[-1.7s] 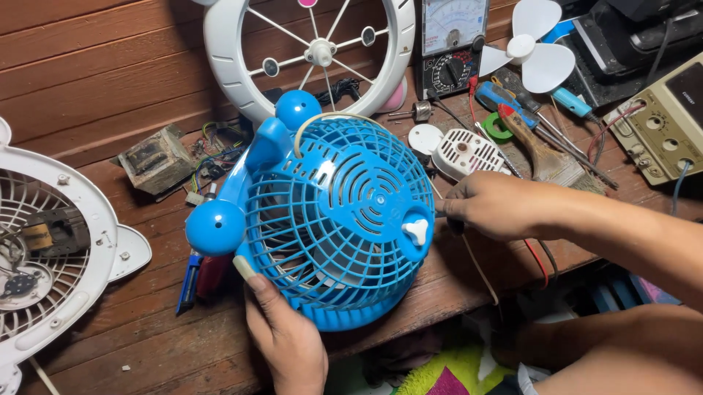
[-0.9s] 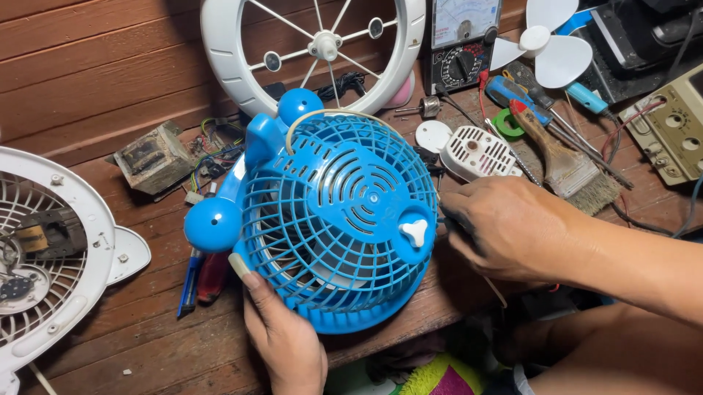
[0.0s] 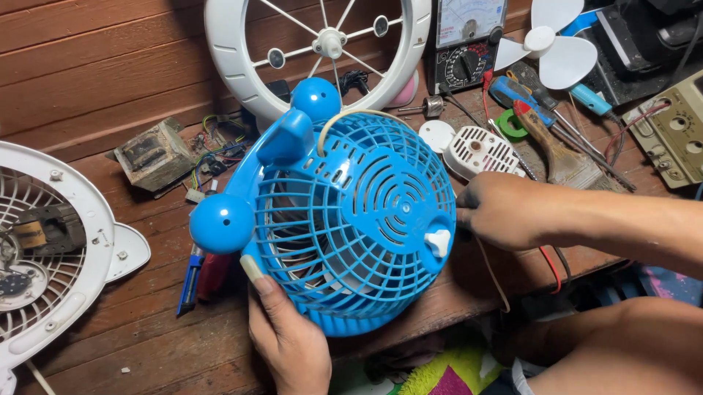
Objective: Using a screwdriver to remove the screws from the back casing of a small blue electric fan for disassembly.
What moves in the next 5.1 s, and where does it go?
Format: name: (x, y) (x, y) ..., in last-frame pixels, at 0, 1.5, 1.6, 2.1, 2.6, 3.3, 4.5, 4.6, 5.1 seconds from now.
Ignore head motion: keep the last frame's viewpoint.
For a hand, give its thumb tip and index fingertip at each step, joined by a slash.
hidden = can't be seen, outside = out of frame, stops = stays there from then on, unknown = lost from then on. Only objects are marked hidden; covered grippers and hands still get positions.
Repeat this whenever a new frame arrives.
left hand: (259, 280)/(246, 258) (262, 274)/(259, 245) (261, 271)/(259, 243) (256, 266)/(261, 241) (248, 264)/(240, 237) stops
right hand: (447, 217)/(483, 231) (451, 207)/(463, 224) (459, 212)/(473, 222) (459, 207)/(484, 220) (453, 210)/(485, 220) (461, 228)/(455, 198) (455, 230)/(460, 194) (451, 220)/(462, 206) (457, 228)/(460, 214)

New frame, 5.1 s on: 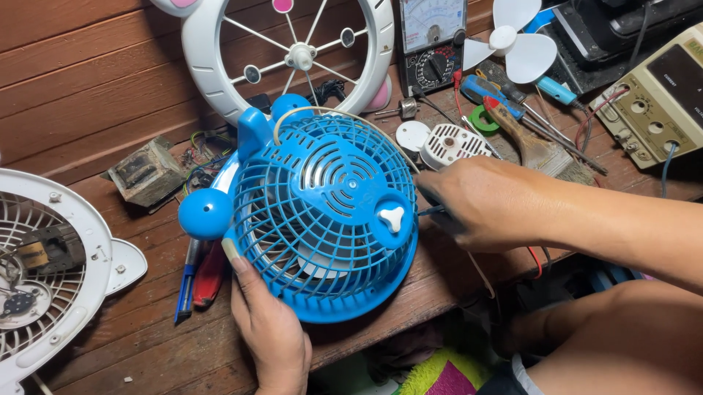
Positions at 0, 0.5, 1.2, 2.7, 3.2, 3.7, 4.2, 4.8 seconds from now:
small blue electric fan: (316, 210) (316, 210) (317, 210) (319, 210) (332, 205) (331, 208) (337, 209) (328, 207)
thin screwdriver with red cap: (434, 211) (434, 210) (434, 211) (420, 276) (425, 273) (429, 271) hidden hidden
left hand: (234, 263)/(228, 240) (235, 264)/(227, 238) (233, 263)/(226, 240) (261, 288)/(249, 265) (283, 286)/(269, 259) (283, 296)/(262, 275) (288, 295)/(268, 277) (283, 291)/(265, 275)
right hand: (437, 219)/(439, 206) (435, 225)/(440, 198) (435, 224)/(438, 198) (443, 294)/(457, 289) (429, 296)/(448, 282) (457, 285)/(444, 276) (431, 276)/(452, 288) (411, 290)/(436, 287)

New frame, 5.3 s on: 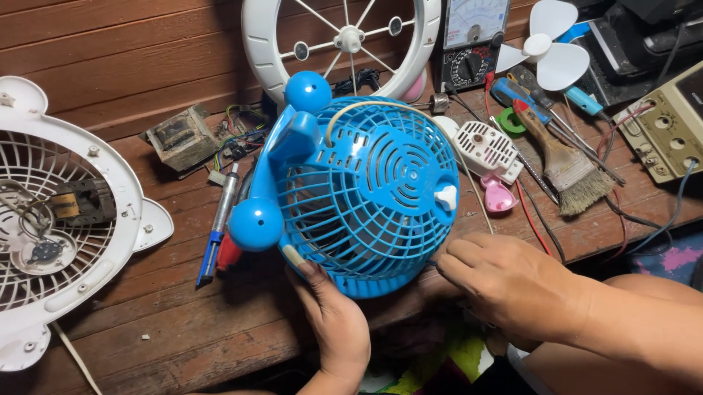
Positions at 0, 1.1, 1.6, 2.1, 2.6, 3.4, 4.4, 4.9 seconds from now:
small blue electric fan: (354, 192) (339, 193) (339, 192) (339, 191) (335, 192) stops
right hand: (470, 290)/(455, 279) (429, 261)/(447, 243) (459, 259)/(464, 257) (455, 248)/(455, 249) (450, 254)/(453, 245) (429, 265)/(453, 246) (465, 254)/(449, 253) (438, 268)/(458, 249)

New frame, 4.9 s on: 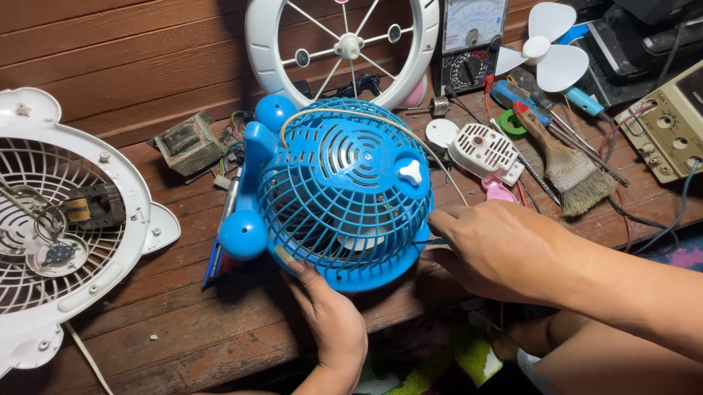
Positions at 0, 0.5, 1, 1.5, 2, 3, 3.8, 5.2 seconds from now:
small blue electric fan: (336, 194) (328, 200) (364, 222) (408, 207) (412, 206) (416, 219) (414, 211) (456, 211)
thin screwdriver with red cap: (437, 241) (479, 214) (493, 119) (507, 114) (514, 134) (551, 184) (573, 140) (530, 83)
left hand: (291, 264)/(271, 246) (273, 266)/(256, 247) (288, 279)/(281, 249) (308, 184)/(339, 184) (304, 166)/(317, 210) (306, 230)/(301, 204) (318, 214)/(310, 187) (403, 195)/(378, 154)
right hand: (438, 263)/(457, 245) (482, 229)/(501, 221) (462, 145)/(458, 130) (493, 129)/(492, 151) (498, 144)/(499, 147) (516, 198)/(534, 201) (587, 144)/(560, 160) (499, 103)/(484, 88)

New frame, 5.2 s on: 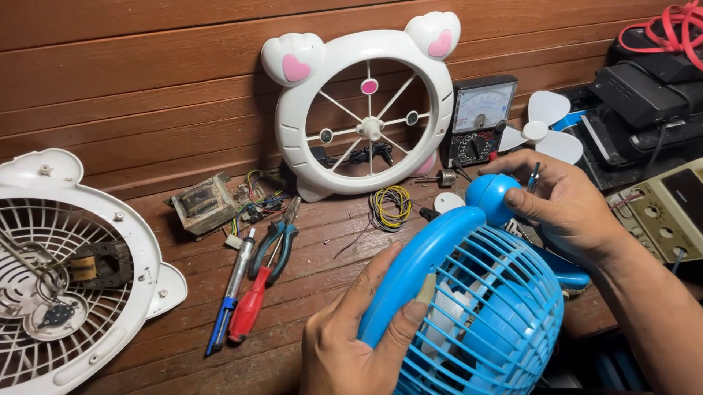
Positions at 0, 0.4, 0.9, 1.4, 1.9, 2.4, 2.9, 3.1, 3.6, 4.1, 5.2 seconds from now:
small blue electric fan: (467, 302) (449, 306) (420, 292) (400, 285) (401, 288) (405, 292) (403, 292) (404, 293) (405, 295) (401, 293) (393, 293)
thin screwdriver with red cap: (534, 179) (509, 175) (450, 164) (464, 184) (447, 192) (440, 193) (441, 191) (444, 191) hidden hidden (365, 247)
left hand: (423, 298)/(397, 246) (385, 302)/(368, 248) (338, 272)/(339, 240) (318, 265)/(323, 239) (319, 270)/(320, 241) (327, 280)/(320, 245) (326, 277)/(322, 243) (328, 280)/(325, 244) (333, 284)/(325, 244) (327, 280)/(322, 243) (322, 281)/(321, 241)
right hand: (506, 195)/(490, 174) (489, 198)/(459, 177) (437, 185)/(421, 171) (472, 191)/(471, 181) (465, 204)/(463, 193) (441, 192)/(463, 201) (448, 196)/(474, 197) (447, 198)/(466, 196) (444, 191)/(466, 198) (447, 212)/(443, 210) (380, 252)/(405, 259)

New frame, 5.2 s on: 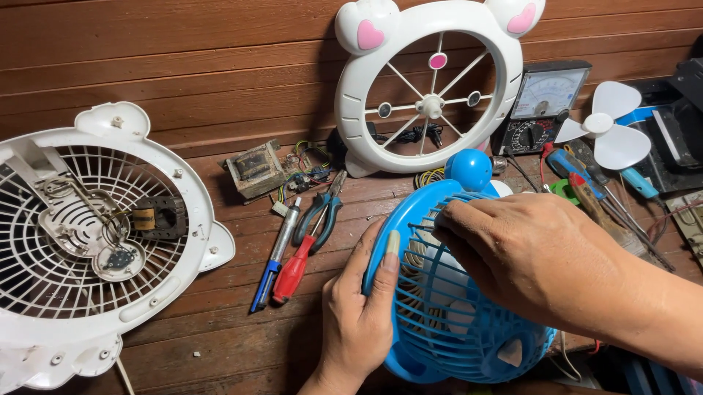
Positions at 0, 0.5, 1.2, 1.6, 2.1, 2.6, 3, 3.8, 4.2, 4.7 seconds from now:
small blue electric fan: (459, 276) (465, 281) (470, 281) (474, 284) (473, 281) (476, 284) (475, 287) (475, 289) (479, 294) (490, 303)
thin screwdriver with red cap: (431, 228) (425, 230) (426, 233) (429, 234) (429, 230) hidden hidden (400, 232) (412, 239) hidden
left hand: (389, 257)/(384, 218) (394, 262)/(386, 223) (397, 260)/(391, 227) (408, 267)/(391, 228) (399, 258)/(391, 225) (387, 266)/(386, 240) (393, 263)/(388, 241) (396, 241)/(406, 231) (409, 242)/(418, 239) (399, 252)/(418, 261)
right hand: (446, 235)/(472, 244) (438, 229)/(482, 253) (437, 228)/(463, 233) (464, 241)/(470, 241) (440, 242)/(451, 222) (420, 228)/(426, 211) (428, 241)/(404, 212) (428, 250)/(420, 229) (429, 242)/(441, 240) (464, 267)/(478, 271)

